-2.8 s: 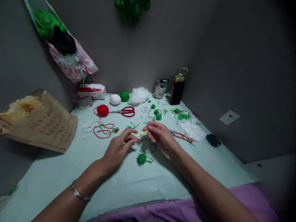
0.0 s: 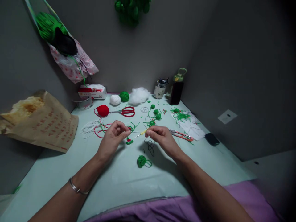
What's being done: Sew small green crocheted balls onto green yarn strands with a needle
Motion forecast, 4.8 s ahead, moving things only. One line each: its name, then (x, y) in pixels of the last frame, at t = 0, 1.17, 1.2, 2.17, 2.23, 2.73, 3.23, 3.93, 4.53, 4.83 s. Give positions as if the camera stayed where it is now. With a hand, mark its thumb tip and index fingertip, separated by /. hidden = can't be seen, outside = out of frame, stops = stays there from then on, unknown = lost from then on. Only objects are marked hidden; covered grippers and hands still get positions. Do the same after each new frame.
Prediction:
small green crocheted ball: (158, 117) (158, 117) (158, 117) (158, 117) (158, 117) (135, 115) (131, 115) (130, 129) (136, 131) (138, 128)
small green crocheted ball: (142, 161) (142, 161) (143, 161) (113, 136) (114, 136) (117, 141) stops
sewing needle with dark thread: (145, 132) (216, 106) (210, 105) (150, 117) (148, 116) (151, 117) (149, 117) (137, 135) (142, 133) (140, 132)
left hand: (132, 131)/(125, 131) (139, 148)/(139, 140) (142, 156)/(141, 145) (136, 133)/(137, 132) (135, 132)/(135, 131) (138, 115)/(138, 115) (132, 118)/(134, 111) (132, 130)/(133, 125) (128, 125)/(125, 135) (112, 114)/(109, 130)
right hand: (148, 130)/(147, 136) (217, 99)/(215, 100) (210, 99)/(209, 101) (152, 116)/(151, 118) (151, 116)/(149, 117) (154, 117)/(153, 119) (155, 119)/(150, 119) (144, 135)/(139, 137) (141, 133)/(142, 138) (143, 131)/(143, 136)

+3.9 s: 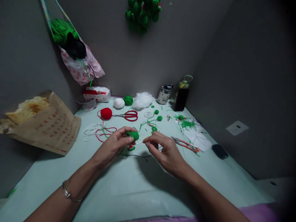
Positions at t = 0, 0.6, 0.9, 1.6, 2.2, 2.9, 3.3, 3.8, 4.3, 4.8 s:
small green crocheted ball: (134, 136) (140, 138) (142, 135) (138, 141) (139, 143) (140, 143) (137, 137) (138, 140) (139, 141) (139, 143)
sewing needle with dark thread: (140, 142) (146, 141) (144, 139) (145, 143) (145, 144) (146, 145) (148, 137) (144, 144) (146, 144) (147, 145)
left hand: (136, 137)/(137, 131) (132, 131)/(128, 142) (116, 119)/(112, 136) (139, 144)/(140, 137) (143, 147)/(143, 139) (143, 145)/(144, 140) (139, 135)/(141, 133) (143, 143)/(142, 131) (144, 149)/(137, 133) (142, 149)/(138, 137)
right hand: (148, 143)/(142, 145) (145, 141)/(146, 147) (147, 139)/(147, 144) (146, 147)/(141, 146) (144, 145)/(141, 138) (143, 145)/(141, 145) (158, 134)/(161, 144) (144, 144)/(146, 149) (146, 144)/(140, 145) (147, 146)/(145, 149)

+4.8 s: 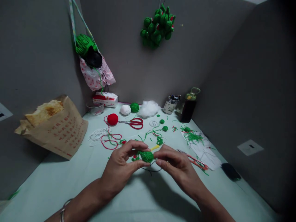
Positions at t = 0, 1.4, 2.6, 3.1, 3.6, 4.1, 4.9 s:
small green crocheted ball: (147, 156) (148, 155) (142, 153) (142, 153) (144, 155) (145, 151) (147, 156)
sewing needle with dark thread: (154, 158) (155, 151) (150, 151) (200, 130) (195, 131) (188, 130) (156, 153)
left hand: (150, 163)/(147, 149) (149, 158)/(152, 151) (142, 147)/(149, 147) (142, 147)/(147, 149) (147, 154)/(148, 151) (145, 148)/(149, 145) (148, 160)/(149, 154)
right hand: (155, 160)/(152, 162) (158, 149)/(156, 152) (156, 143)/(148, 149) (198, 129)/(200, 129) (196, 130)/(200, 127) (190, 129)/(186, 129) (159, 156)/(152, 166)

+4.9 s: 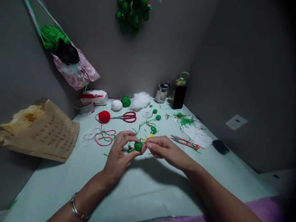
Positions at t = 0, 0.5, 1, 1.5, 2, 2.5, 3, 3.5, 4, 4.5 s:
small green crocheted ball: (138, 146) (136, 143) (134, 139) (133, 140) (133, 141) (134, 142) (133, 142) (133, 141) (134, 143) (133, 140)
sewing needle with dark thread: (145, 142) (139, 153) (138, 147) stops
left hand: (140, 150)/(140, 144) (138, 147)/(139, 139) (136, 143)/(135, 134) (136, 143)/(134, 134) (136, 145)/(135, 136) (137, 145)/(135, 137) stops
right hand: (147, 144)/(143, 154) (141, 158)/(140, 166) (143, 154)/(136, 154) (143, 147)/(139, 156) (139, 151)/(137, 164) (136, 150)/(134, 165) (136, 152)/(132, 164) (137, 150)/(131, 166) (136, 151)/(132, 166) (138, 153)/(142, 158)

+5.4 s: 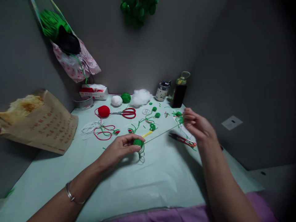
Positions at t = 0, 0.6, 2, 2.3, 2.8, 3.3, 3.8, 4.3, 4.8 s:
small green crocheted ball: (138, 144) (131, 137) (136, 135) (136, 136) (135, 135) (137, 135) (136, 135) (136, 135) (136, 138)
sewing needle with dark thread: (184, 113) (139, 139) (176, 113) (152, 128) (144, 140) (141, 140) stops
left hand: (141, 147)/(144, 141) (135, 136)/(140, 131) (136, 135)/(136, 130) (136, 135)/(136, 128) (137, 136)/(135, 129) (137, 136)/(135, 128) (136, 136)/(134, 128) (138, 136)/(133, 129) (140, 141)/(136, 134)
right hand: (186, 109)/(190, 114) (142, 139)/(137, 147) (181, 111)/(175, 114) (154, 130)/(153, 134) (148, 142)/(146, 146) (143, 142)/(143, 146) (143, 142)/(138, 143) (140, 141)/(140, 143) (141, 139)/(140, 141)

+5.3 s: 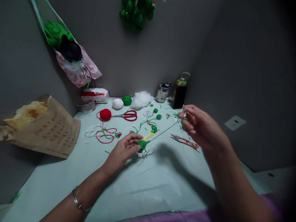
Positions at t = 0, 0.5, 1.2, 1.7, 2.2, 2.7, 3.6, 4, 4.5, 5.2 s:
small green crocheted ball: (142, 145) (133, 141) (136, 144) (137, 147) (139, 145) (138, 143) (139, 144) (138, 144) (140, 145) (129, 136)
sewing needle with dark thread: (183, 111) (237, 89) (152, 133) (160, 121) (156, 128) (150, 136) (146, 141) (143, 143) (145, 144) hidden
left hand: (142, 145)/(143, 139) (134, 137)/(137, 135) (138, 140)/(140, 139) (137, 146)/(144, 140) (141, 150)/(141, 137) (141, 148)/(140, 136) (142, 150)/(139, 138) (142, 150)/(139, 138) (144, 151)/(140, 139) (129, 138)/(131, 133)
right hand: (185, 108)/(185, 112) (248, 81)/(250, 80) (154, 134)/(153, 137) (162, 122)/(160, 122) (162, 132)/(158, 128) (157, 138)/(152, 139) (153, 142)/(147, 144) (153, 143)/(144, 145) (147, 144)/(145, 145) unknown

